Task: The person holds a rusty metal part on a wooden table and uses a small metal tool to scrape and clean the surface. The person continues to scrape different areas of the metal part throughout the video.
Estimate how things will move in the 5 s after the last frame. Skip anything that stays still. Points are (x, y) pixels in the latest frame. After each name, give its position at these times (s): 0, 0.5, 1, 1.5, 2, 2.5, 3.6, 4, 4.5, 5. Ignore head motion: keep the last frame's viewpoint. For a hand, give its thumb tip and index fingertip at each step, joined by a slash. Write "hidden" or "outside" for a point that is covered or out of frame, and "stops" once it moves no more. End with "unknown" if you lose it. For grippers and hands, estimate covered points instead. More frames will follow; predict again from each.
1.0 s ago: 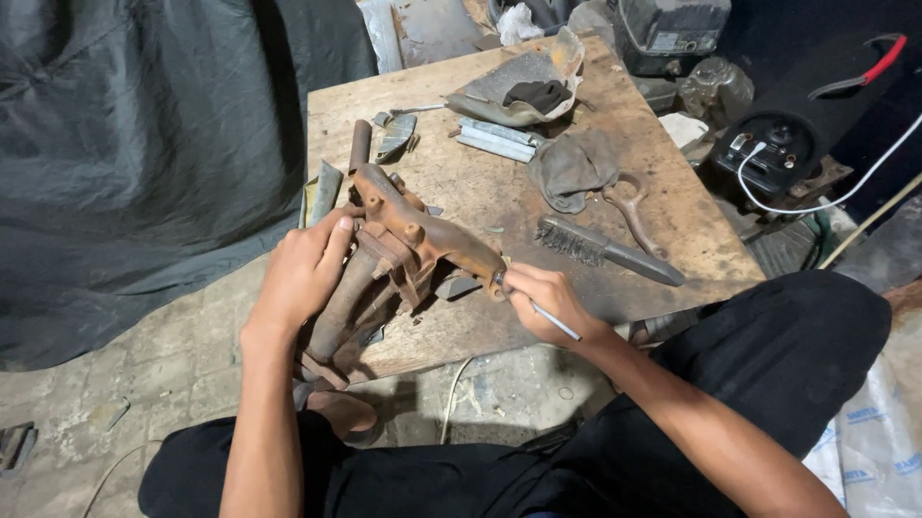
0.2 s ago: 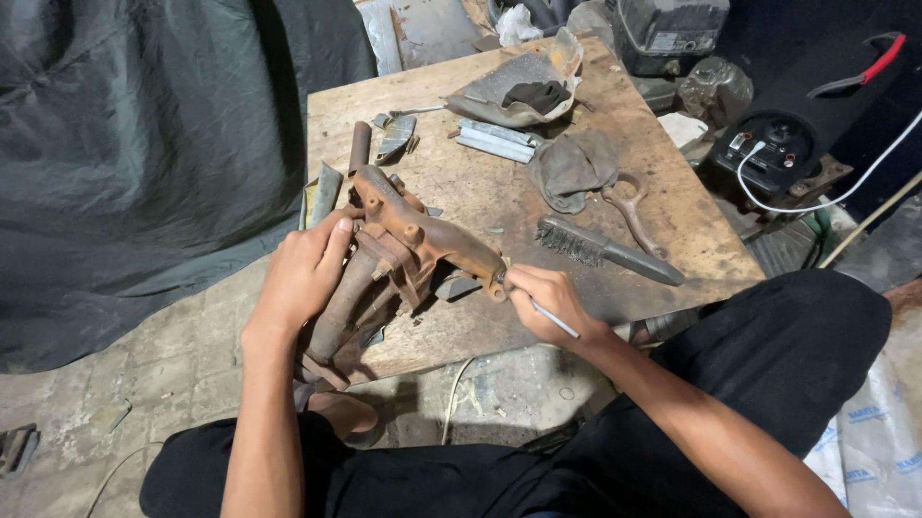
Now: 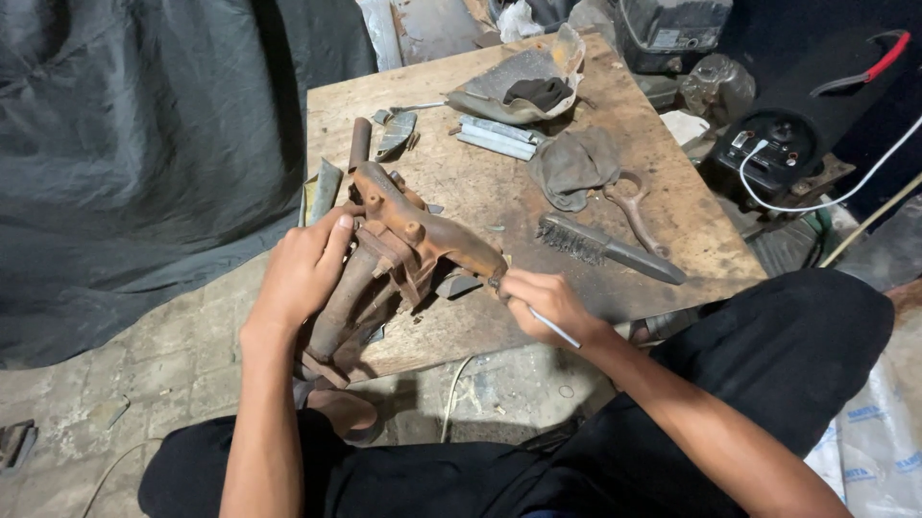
small thin metal brush tool: (536, 315) (532, 315) (537, 311) (547, 303) (544, 304) (540, 304) (529, 321) (529, 322) (533, 309) (551, 295)
left hand: (346, 222)/(367, 217) (345, 222)/(361, 223) (345, 222)/(361, 229) (347, 222)/(359, 232) (345, 222)/(359, 232) (344, 221)/(358, 232) (343, 220)/(355, 235) (343, 221)/(356, 237) (343, 219)/(353, 243) (345, 221)/(358, 236)
right hand: (513, 288)/(506, 305) (510, 292)/(497, 303) (514, 286)/(511, 306) (525, 277)/(518, 296) (523, 278)/(515, 300) (518, 278)/(511, 298) (507, 298)/(500, 309) (506, 299)/(503, 312) (513, 286)/(503, 301) (533, 267)/(523, 284)

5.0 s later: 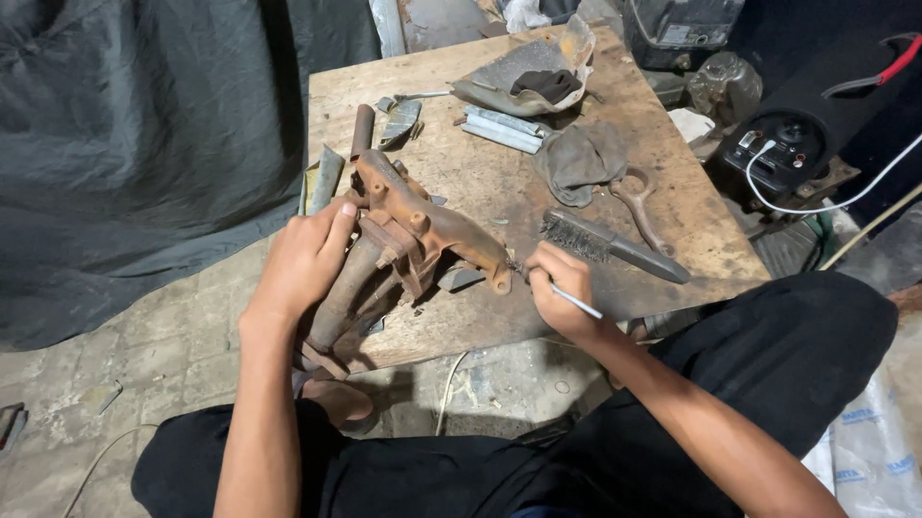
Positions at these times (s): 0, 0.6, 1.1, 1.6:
small thin metal brush tool: (556, 291) (576, 269) (566, 263) (562, 263)
right hand: (538, 261)/(527, 279) (562, 239)/(540, 238) (541, 249)/(538, 241) (543, 250)/(536, 241)

